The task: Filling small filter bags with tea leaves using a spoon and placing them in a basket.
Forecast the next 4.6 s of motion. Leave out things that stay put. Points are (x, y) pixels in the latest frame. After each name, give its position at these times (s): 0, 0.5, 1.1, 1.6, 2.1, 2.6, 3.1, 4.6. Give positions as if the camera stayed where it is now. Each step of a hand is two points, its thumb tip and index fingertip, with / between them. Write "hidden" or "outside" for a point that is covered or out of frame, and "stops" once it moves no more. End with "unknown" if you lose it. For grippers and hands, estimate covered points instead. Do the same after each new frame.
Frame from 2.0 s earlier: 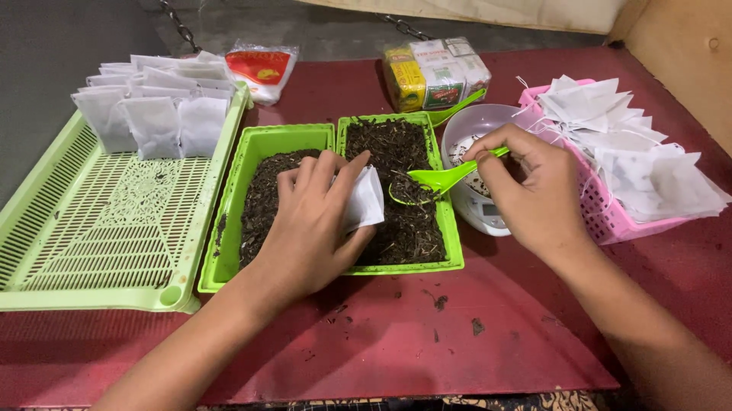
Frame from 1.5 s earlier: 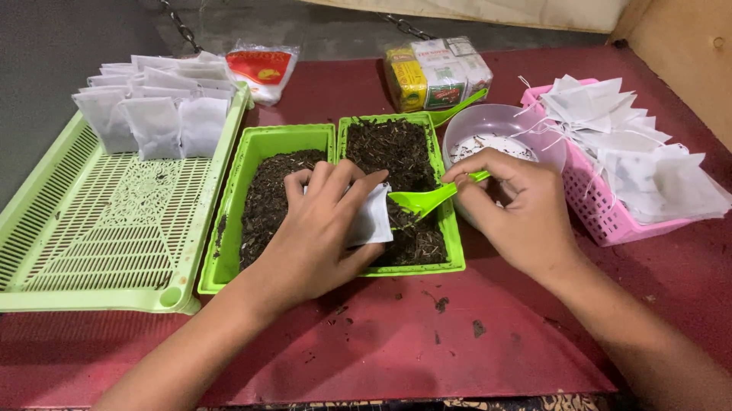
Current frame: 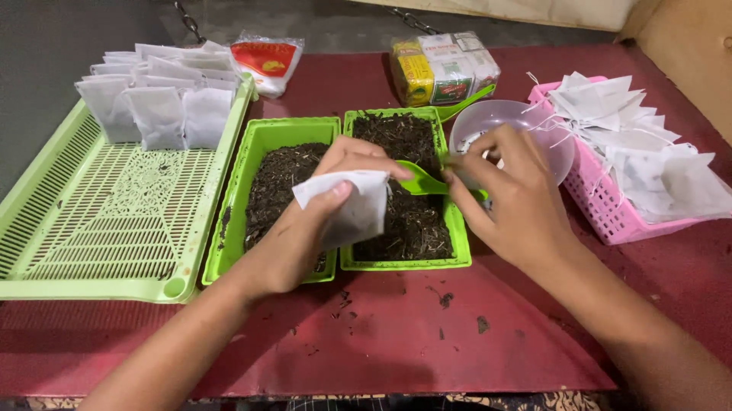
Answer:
white drawstring filter bag: (352, 207) (401, 204) (396, 195) (431, 204) (436, 225) (413, 216) (423, 234) (392, 215)
green plastic scoop spoon: (426, 183) (400, 173) stops
left hand: (347, 182)/(406, 178) (401, 240)/(414, 149) (398, 228)/(410, 222) (397, 223)/(398, 228) (399, 227)/(408, 209) (403, 235)/(407, 208) (396, 226)/(390, 231) (365, 213)/(392, 220)
right hand: (449, 174)/(455, 166) (443, 214)/(451, 225) (441, 210)/(436, 202) (418, 226)/(435, 191) (455, 203)/(443, 158) (478, 232)/(425, 178) (433, 238)/(427, 193) (442, 218)/(433, 195)

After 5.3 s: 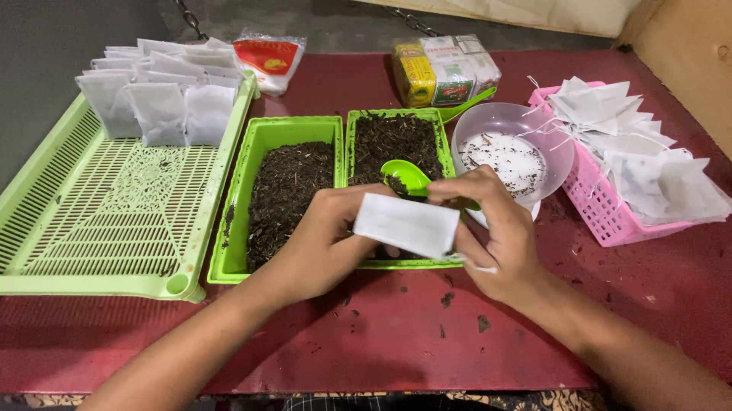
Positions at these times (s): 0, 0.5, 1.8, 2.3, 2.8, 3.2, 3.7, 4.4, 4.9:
white drawstring filter bag: (406, 225) (420, 207) (436, 175) (514, 138) (508, 140) stops
left hand: (392, 222)/(399, 234) (420, 249)/(412, 229) (430, 195)/(417, 208) (497, 133)/(499, 126) (487, 135)/(493, 97) (485, 219)/(479, 163) (486, 231)/(485, 195) (483, 223)/(479, 196) (484, 224)/(478, 201)
right hand: (449, 206)/(432, 189) (452, 193)/(462, 227) (466, 177)/(475, 176) (537, 143)/(541, 110) (543, 139)/(557, 100) (548, 142)/(563, 123) (553, 144)/(555, 148) (551, 142)/(555, 158) (548, 141)/(555, 165)

